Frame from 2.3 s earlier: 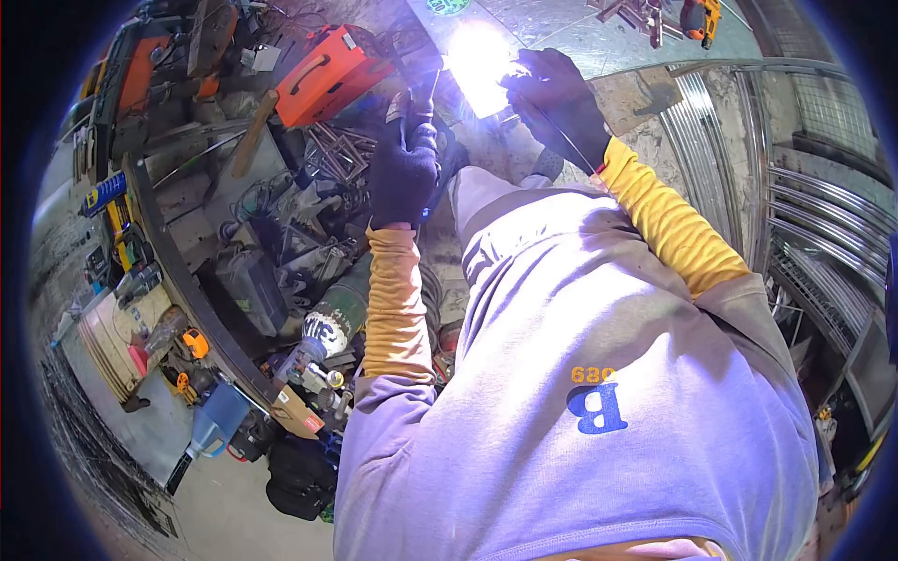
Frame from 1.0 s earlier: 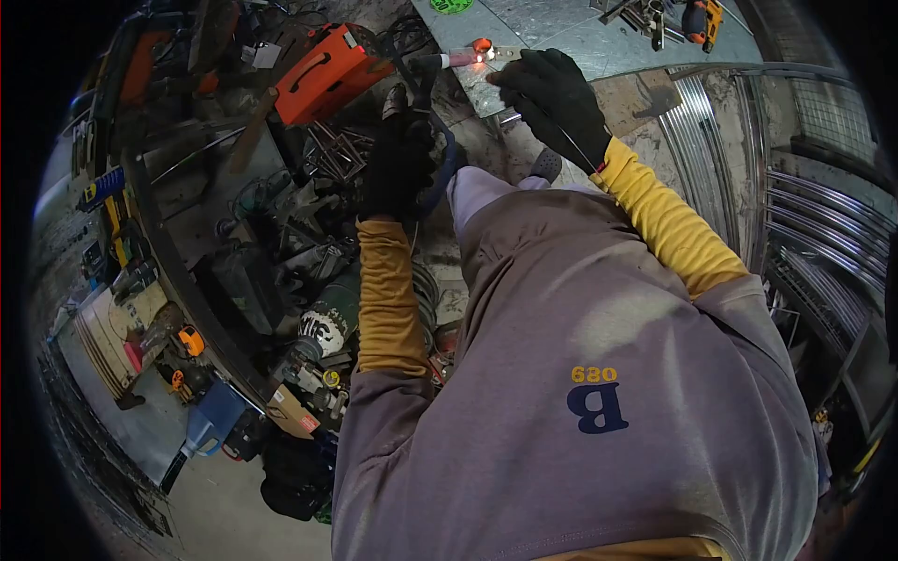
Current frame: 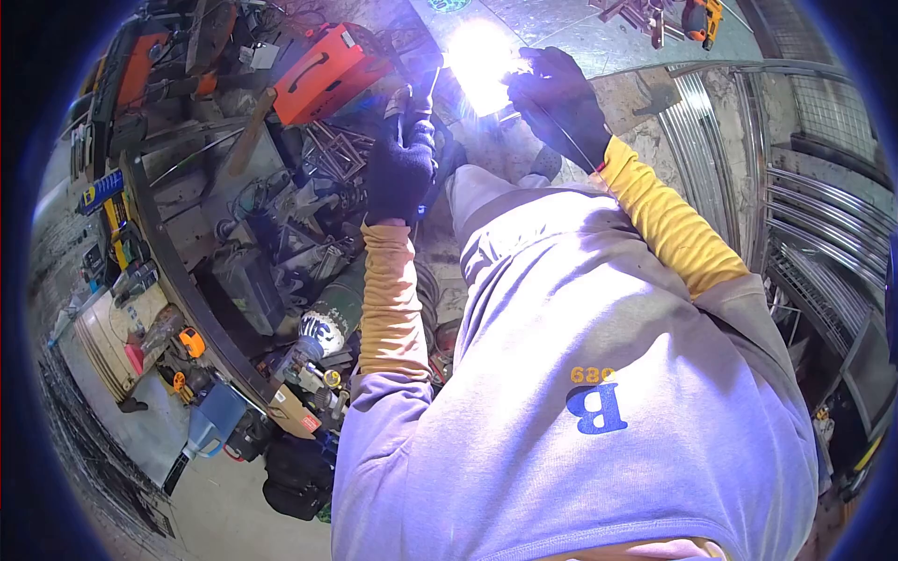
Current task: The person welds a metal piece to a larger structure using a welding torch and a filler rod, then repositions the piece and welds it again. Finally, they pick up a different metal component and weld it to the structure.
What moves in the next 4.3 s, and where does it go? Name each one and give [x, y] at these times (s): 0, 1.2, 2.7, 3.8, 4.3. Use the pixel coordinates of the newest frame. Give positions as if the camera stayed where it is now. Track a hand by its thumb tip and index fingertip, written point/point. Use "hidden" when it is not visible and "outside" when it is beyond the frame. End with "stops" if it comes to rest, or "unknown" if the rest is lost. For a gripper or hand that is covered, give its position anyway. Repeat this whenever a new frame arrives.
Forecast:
thin metal filler rod: [568, 137] [593, 119] [561, 129] [543, 148] [543, 144]
left hand: [421, 130]/[404, 87] [426, 128]/[407, 98] [420, 104]/[399, 78] [427, 120]/[415, 101] [434, 117]/[409, 94]
right hand: [516, 94]/[503, 78] [527, 88]/[513, 72] [508, 105]/[489, 85] [501, 105]/[489, 78] [501, 96]/[492, 73]

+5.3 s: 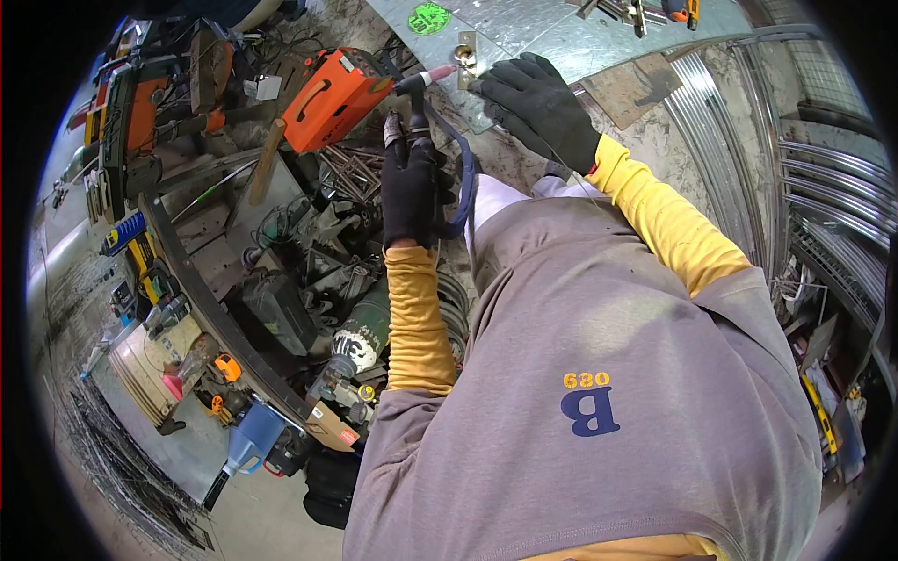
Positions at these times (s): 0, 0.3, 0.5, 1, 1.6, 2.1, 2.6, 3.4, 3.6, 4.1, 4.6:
thin metal filler rod: [549, 149] [545, 156] [538, 159] [542, 157] [538, 154] [545, 150] [521, 144] stops
left hand: [426, 139]/[404, 118] [435, 144]/[426, 132] [433, 150]/[406, 129] [433, 139]/[406, 122] [434, 139]/[424, 123] [432, 137]/[421, 120] [419, 134]/[396, 117] [435, 138]/[442, 133] [433, 134]/[440, 129] [431, 120]/[415, 110] [434, 127]/[423, 113]

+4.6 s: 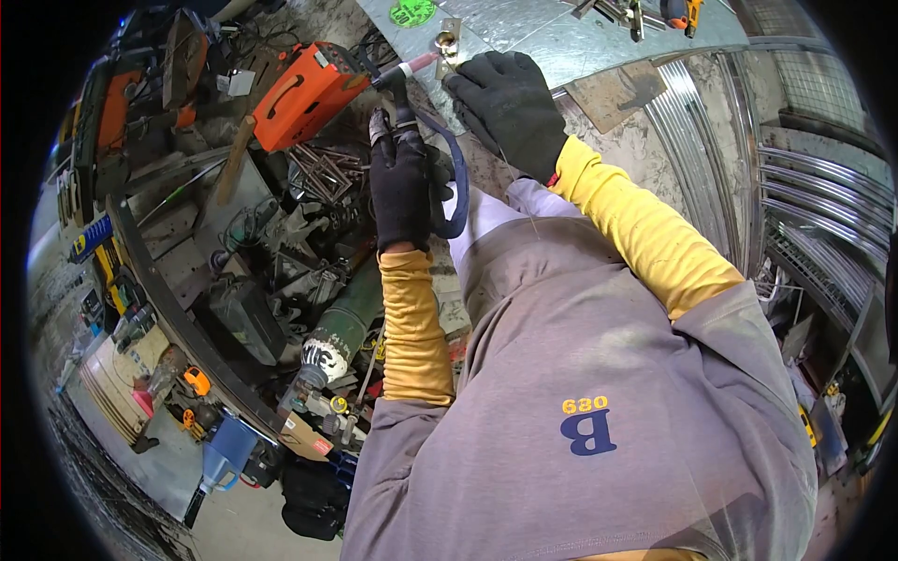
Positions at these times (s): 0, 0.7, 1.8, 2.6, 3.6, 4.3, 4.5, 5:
left hand: [412, 129]/[400, 112] [414, 126]/[395, 116] [414, 130]/[390, 116] [412, 136]/[380, 115] [409, 139]/[378, 116] [414, 144]/[391, 125] [409, 135]/[394, 112] [410, 136]/[410, 138]

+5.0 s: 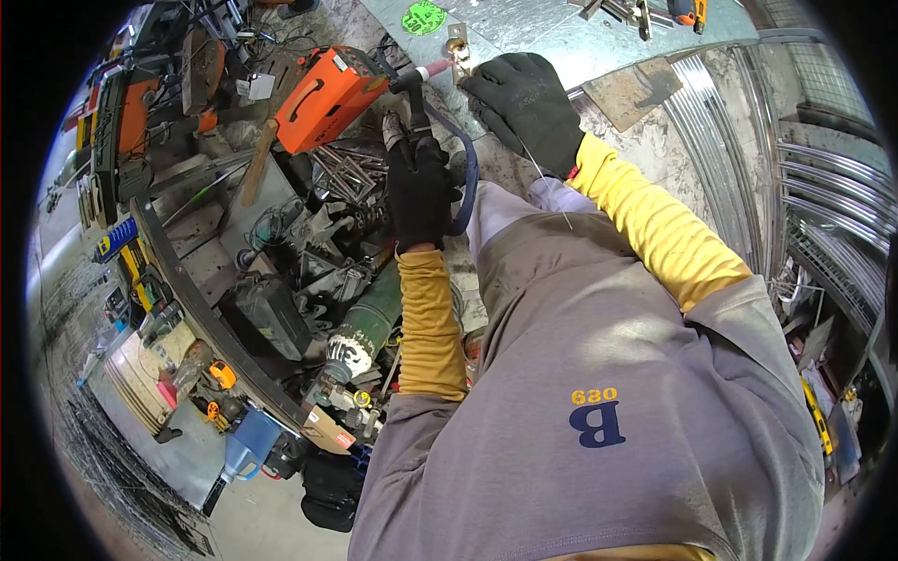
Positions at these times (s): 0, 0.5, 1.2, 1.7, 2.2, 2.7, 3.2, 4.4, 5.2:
thin metal filler rod: [529, 153] [529, 153] [536, 137] [551, 129] [550, 128] [554, 127] [557, 124] [533, 144] [536, 153]
left hand: [427, 141]/[428, 142] [429, 144]/[429, 143] [429, 145]/[421, 143] [431, 144]/[428, 144] [443, 146]/[410, 117] [441, 143]/[423, 128] [440, 146]/[409, 126] [430, 147]/[431, 140] [427, 146]/[405, 127]
right hand: [481, 104]/[470, 84] [481, 106]/[470, 85] [482, 96]/[471, 79] [486, 91]/[471, 73] [490, 89]/[488, 89] [489, 92]/[470, 74] [488, 91]/[473, 73] [477, 102]/[458, 82] [478, 107]/[464, 87]

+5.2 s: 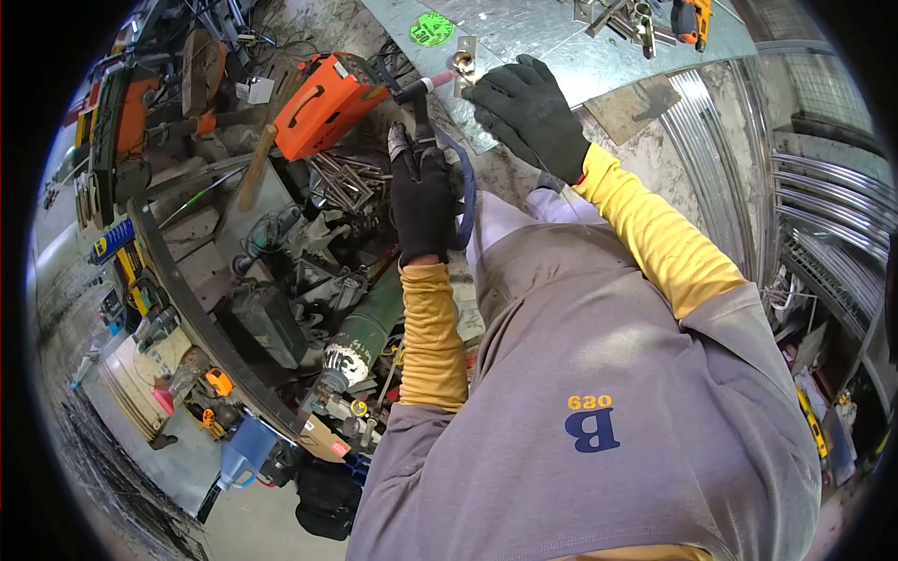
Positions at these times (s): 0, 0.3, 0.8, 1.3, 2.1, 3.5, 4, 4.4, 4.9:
TIG welding torch with pink nozzle: [418, 97] [419, 89] [417, 90] [417, 90] [418, 90] [420, 91] [425, 93] [405, 108] [342, 173]
thin metal filler rod: [540, 161] [540, 155] [545, 151] [540, 152] [541, 153] [541, 150] [540, 150] [597, 114] [603, 84]
left hand: [435, 152]/[412, 132] [436, 142]/[406, 120] [433, 143]/[414, 129] [440, 151]/[403, 113] [432, 148]/[399, 127] [438, 145]/[411, 126] [442, 153]/[407, 123] [440, 173]/[414, 153] [382, 205]/[375, 196]
right hand: [485, 115]/[472, 94] [485, 108]/[471, 85] [484, 105]/[471, 82] [487, 106]/[473, 82] [489, 109]/[476, 86] [487, 106]/[476, 83] [489, 101]/[478, 82] [540, 75]/[527, 58] [519, 47]/[517, 30]

